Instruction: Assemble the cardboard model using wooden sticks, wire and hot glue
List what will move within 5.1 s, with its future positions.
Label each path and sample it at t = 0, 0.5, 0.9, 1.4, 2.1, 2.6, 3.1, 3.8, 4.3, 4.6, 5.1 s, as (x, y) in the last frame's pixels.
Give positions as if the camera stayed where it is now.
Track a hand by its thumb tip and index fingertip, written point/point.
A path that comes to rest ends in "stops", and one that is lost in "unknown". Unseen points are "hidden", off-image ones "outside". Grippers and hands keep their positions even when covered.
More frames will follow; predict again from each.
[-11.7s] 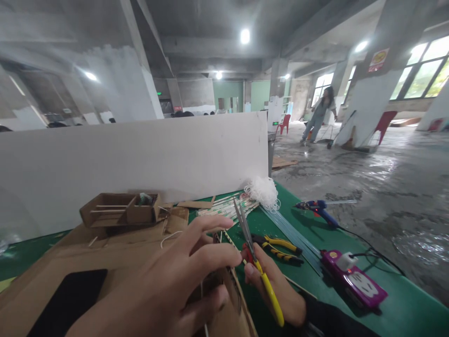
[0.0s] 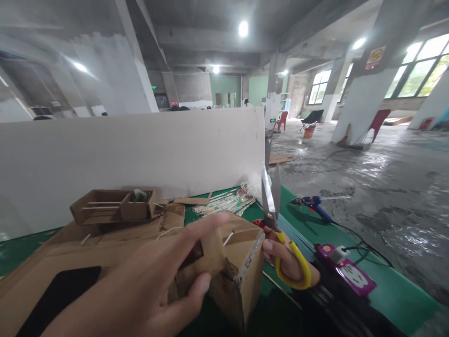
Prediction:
scissors with yellow and red handles: (274, 227) (267, 257) (248, 223) (255, 163) (206, 181) (234, 196) (239, 218) (248, 264) stops
small notched cardboard piece: (209, 254) (187, 206) (232, 244) (241, 301) (224, 276) (213, 254) (199, 208) (205, 221) (206, 221) stops
cardboard box model with sticks and white string: (239, 267) (218, 272) (216, 272) (196, 199) (185, 192) (152, 238) stops
left hand: (199, 267)/(227, 217) (191, 220)/(185, 180) (218, 260)/(219, 206) (230, 316)/(245, 281) (220, 293)/(223, 253) (209, 270)/(209, 232) (200, 222)/(189, 185) (198, 231)/(202, 199) (200, 231)/(204, 199) (202, 230)/(206, 198) (204, 231)/(209, 199)
right hand: (257, 241)/(245, 239) (241, 274)/(233, 240) (229, 241)/(230, 226) (228, 179)/(235, 169) (198, 185)/(199, 180) (223, 200)/(227, 205) unknown

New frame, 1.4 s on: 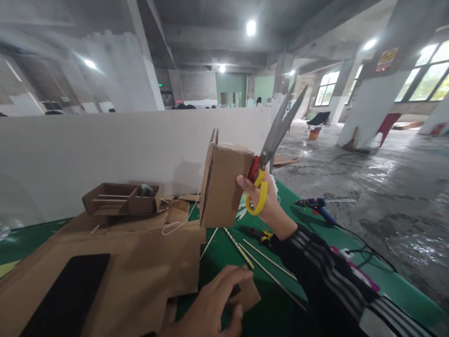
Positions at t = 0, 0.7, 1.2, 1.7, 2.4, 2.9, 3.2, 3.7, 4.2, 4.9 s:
scissors with yellow and red handles: (263, 161) (212, 178) (240, 193) (244, 215) (252, 259) stops
small notched cardboard piece: (245, 293) (228, 269) (218, 247) (208, 202) (213, 215) (214, 215) (215, 215) (217, 215) stops
cardboard box model with sticks and white string: (224, 185) (196, 187) (173, 226) stops
left hand: (234, 307)/(250, 274) (224, 285)/(227, 248) (215, 263)/(215, 227) (208, 215)/(199, 179) (207, 224)/(211, 193) (208, 225)/(213, 194) (210, 224)/(214, 193) (211, 225)/(217, 194) (214, 226)/(219, 195) (215, 225)/(218, 194)
right hand: (236, 175)/(243, 166) (204, 181)/(205, 177) (228, 197)/(232, 202) unknown

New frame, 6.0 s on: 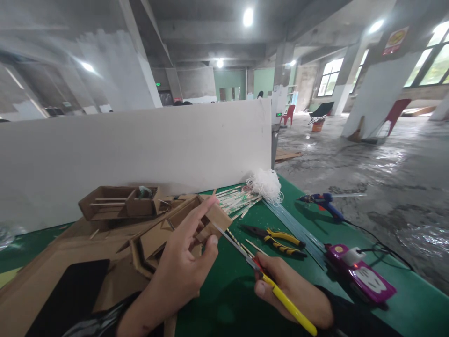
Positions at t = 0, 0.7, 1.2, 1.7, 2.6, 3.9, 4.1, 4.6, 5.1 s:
small notched cardboard piece: (217, 220) (216, 220) (217, 222) (217, 224) (222, 225) (222, 224) (222, 223) (222, 223) (225, 226)
left hand: (212, 233)/(214, 197) (212, 232)/(213, 196) (211, 230)/(216, 201) (211, 229)/(214, 199) (218, 235)/(222, 204) (219, 232)/(220, 202) (219, 233)/(219, 202) (219, 233)/(219, 201) (221, 234)/(223, 205)
right hand: (250, 291)/(260, 285) (250, 288)/(261, 285) (248, 292)/(267, 286) (246, 296)/(269, 287) (253, 289)/(263, 288) (251, 283)/(267, 292) (252, 285)/(268, 292) (250, 283)/(267, 293) (252, 285)/(264, 290)

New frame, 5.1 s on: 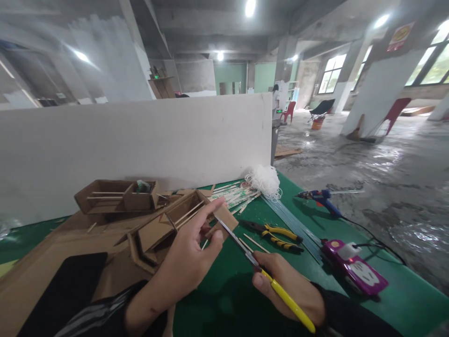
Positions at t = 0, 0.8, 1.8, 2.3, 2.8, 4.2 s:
small notched cardboard piece: (224, 220) (224, 220) (228, 224) (227, 225) (223, 231) (224, 250)
left hand: (220, 228)/(223, 199) (220, 229)/(221, 198) (226, 233)/(223, 202) (223, 235)/(225, 204) (216, 235)/(223, 211) (220, 238)/(223, 204)
right hand: (250, 277)/(261, 283) (251, 279)/(266, 287) (255, 282)/(261, 285) (252, 283)/(262, 287) (254, 286)/(262, 292) (258, 282)/(269, 287)

